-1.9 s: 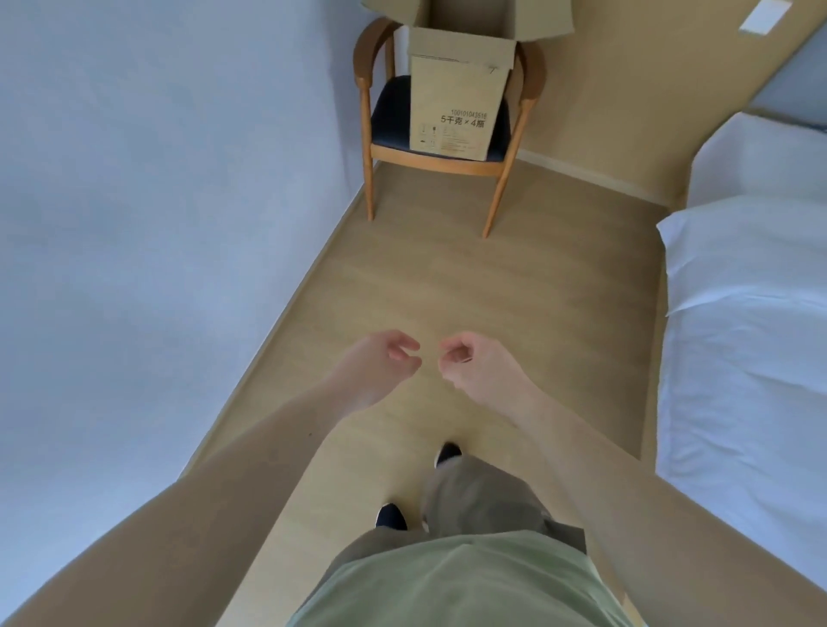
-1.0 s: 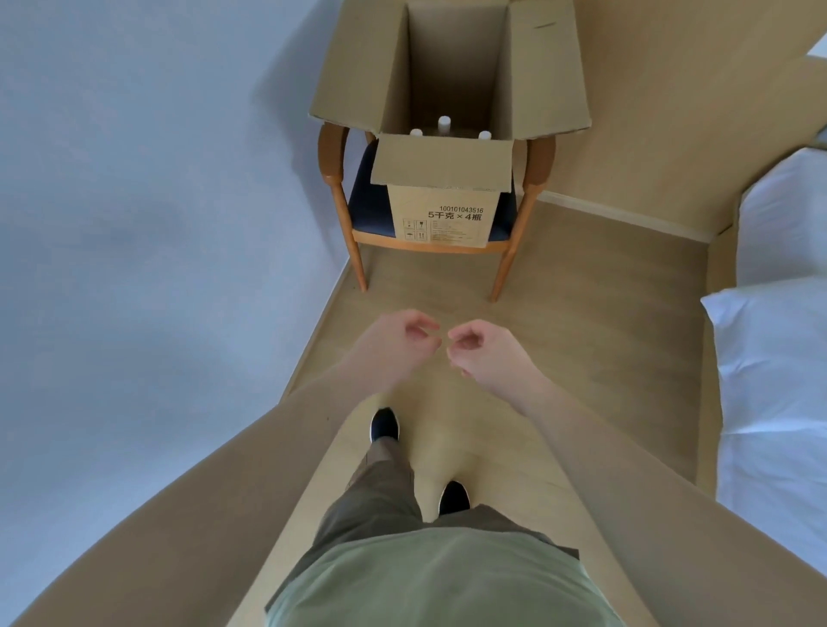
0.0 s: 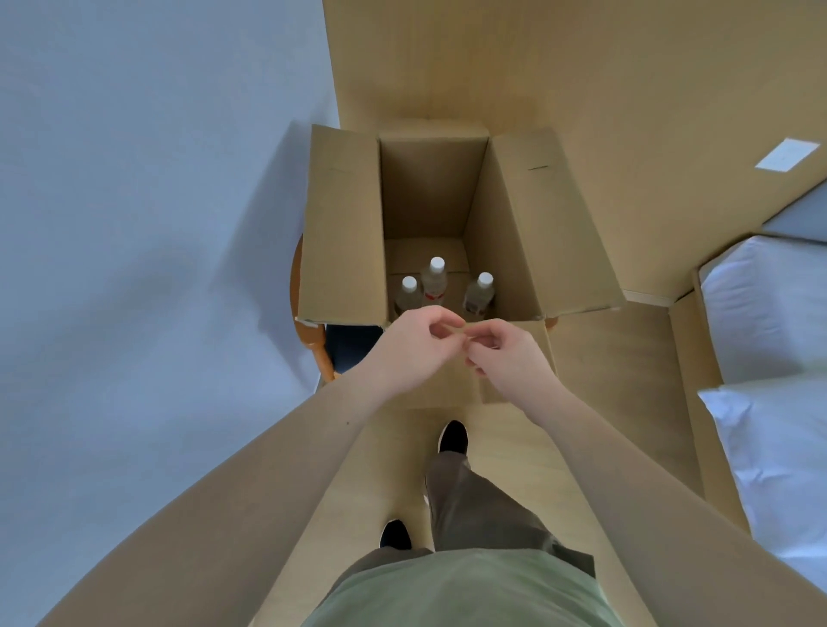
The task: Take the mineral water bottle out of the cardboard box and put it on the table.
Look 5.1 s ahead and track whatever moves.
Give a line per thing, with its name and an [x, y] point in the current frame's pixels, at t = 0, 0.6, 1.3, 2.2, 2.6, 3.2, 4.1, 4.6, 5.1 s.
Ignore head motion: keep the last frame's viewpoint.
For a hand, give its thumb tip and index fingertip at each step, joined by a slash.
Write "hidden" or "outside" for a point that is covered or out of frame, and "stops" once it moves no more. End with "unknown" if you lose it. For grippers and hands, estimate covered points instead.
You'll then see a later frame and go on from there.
clear water bottle with white cap and red label: [410, 296] [410, 296] [410, 296] hidden hidden [423, 303] [475, 264] [486, 252] [516, 242]
left hand: [465, 331]/[467, 322] [466, 255]/[462, 247] [430, 266]/[423, 254] [433, 257]/[425, 246] [430, 256]/[420, 242] [439, 258]/[430, 242] [443, 254]/[433, 240] [445, 252]/[441, 236] [475, 259]/[475, 240]
right hand: [467, 340]/[460, 332] [475, 265]/[468, 257] [425, 286]/[429, 271] unknown

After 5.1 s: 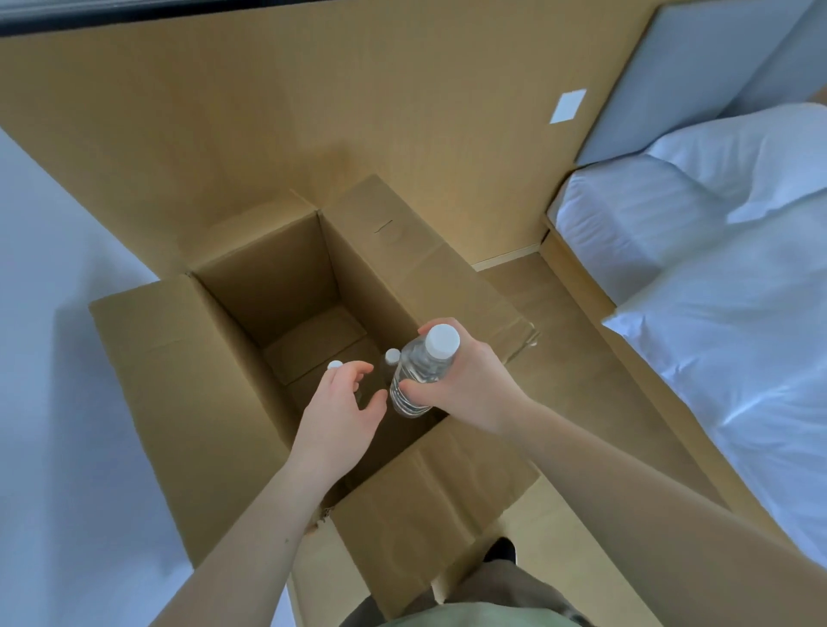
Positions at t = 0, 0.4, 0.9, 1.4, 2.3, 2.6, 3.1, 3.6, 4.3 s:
clear water bottle with white cap and red label: [421, 370] [567, 402] outside outside outside outside hidden hidden hidden
left hand: [383, 390]/[370, 364] [461, 395]/[457, 369] [676, 494]/[669, 462] outside outside outside outside outside unknown
right hand: [402, 383]/[421, 336] [515, 403]/[538, 355] [760, 530]/[784, 482] outside outside outside unknown

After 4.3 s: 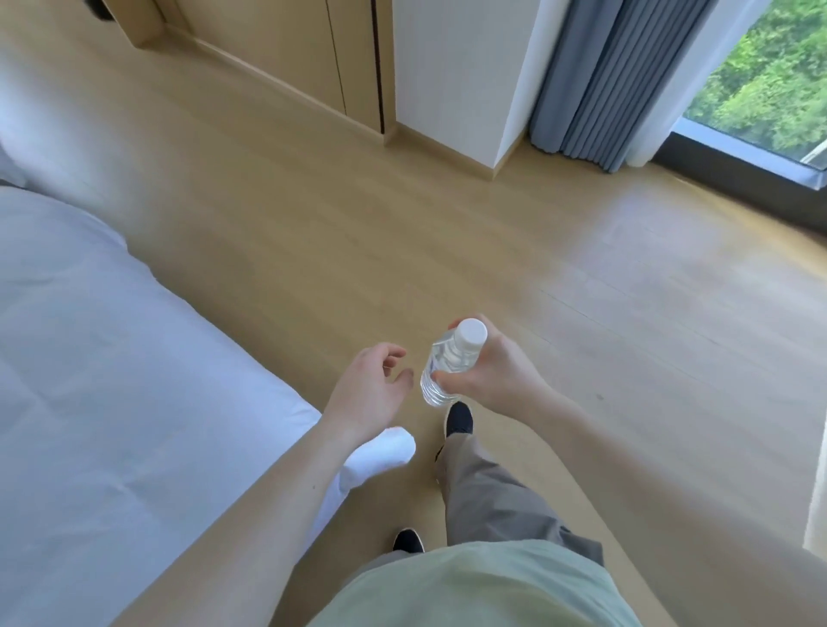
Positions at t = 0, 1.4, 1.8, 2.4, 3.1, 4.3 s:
clear water bottle with white cap and red label: [451, 362] [354, 52] [314, 13] outside outside outside
left hand: [409, 369]/[405, 352] [328, 79]/[325, 79] [291, 39]/[287, 40] outside outside outside
right hand: [435, 376]/[449, 339] [345, 58]/[347, 41] [308, 17]/[307, 4] outside outside outside

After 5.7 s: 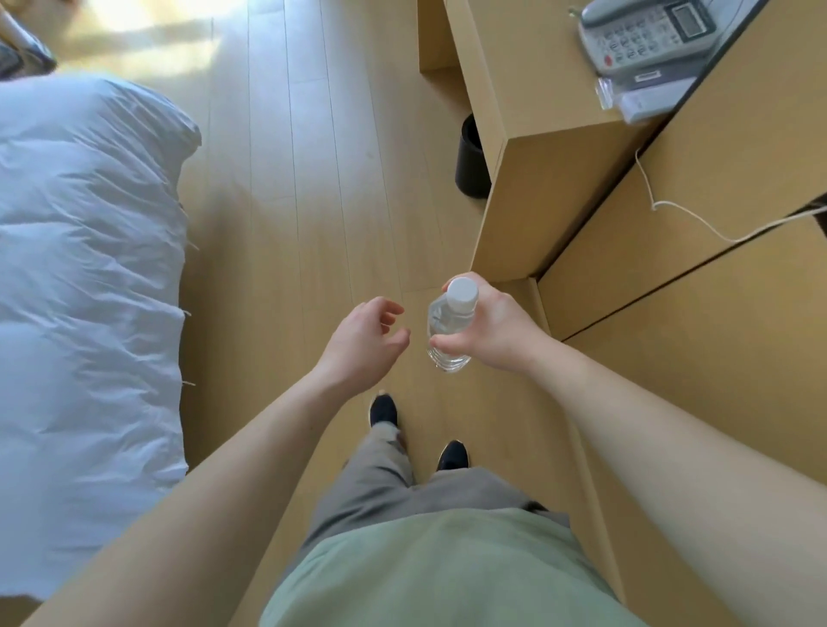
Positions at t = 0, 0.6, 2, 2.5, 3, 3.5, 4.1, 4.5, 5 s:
clear water bottle with white cap and red label: [452, 326] [409, 110] outside outside outside outside outside stops
left hand: [406, 325]/[401, 310] [374, 121]/[375, 116] outside outside outside outside outside outside outside/[484, 4]
right hand: [431, 340]/[445, 299] [387, 110]/[405, 84] outside outside outside outside outside outside outside/[500, 18]

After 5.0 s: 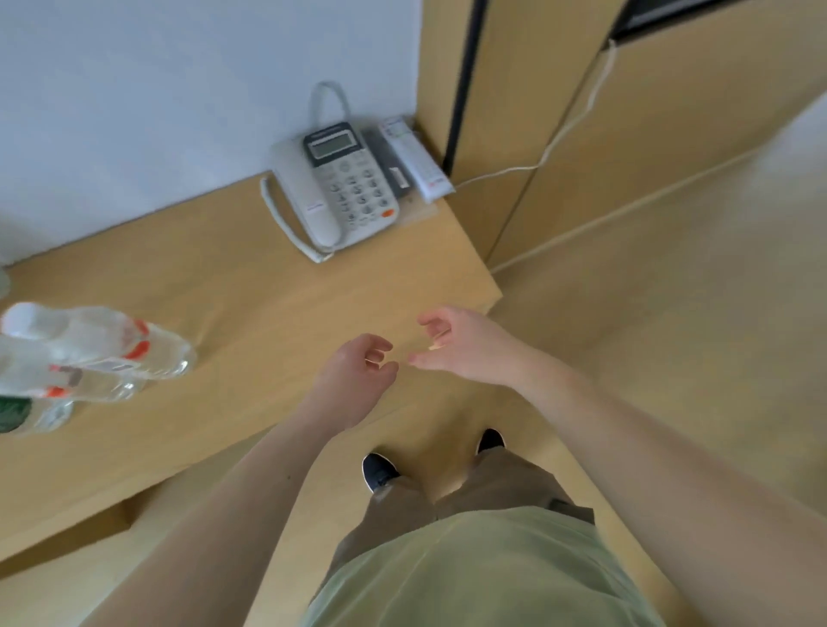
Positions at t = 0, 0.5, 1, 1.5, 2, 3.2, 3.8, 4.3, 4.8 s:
left hand: [392, 362]/[392, 347] [628, 340]/[619, 329] [789, 310]/[783, 305] outside outside outside outside outside outside
right hand: [403, 357]/[415, 320] [662, 349]/[657, 327] outside/[826, 315] outside outside outside outside outside outside

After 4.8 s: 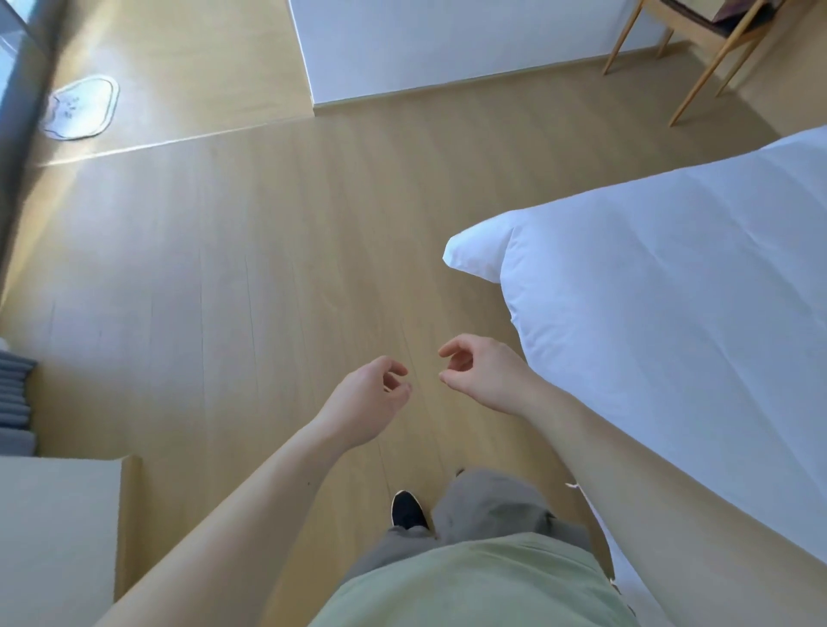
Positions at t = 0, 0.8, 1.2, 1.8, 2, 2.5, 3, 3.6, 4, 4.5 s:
left hand: [408, 379]/[406, 373] [433, 151]/[429, 152] [448, 94]/[445, 94] [472, 6]/[470, 6] outside outside outside outside outside outside
right hand: [440, 371]/[438, 356] [454, 146]/[452, 143] [465, 92]/[463, 91] [489, 13]/[489, 10] outside outside outside outside outside outside

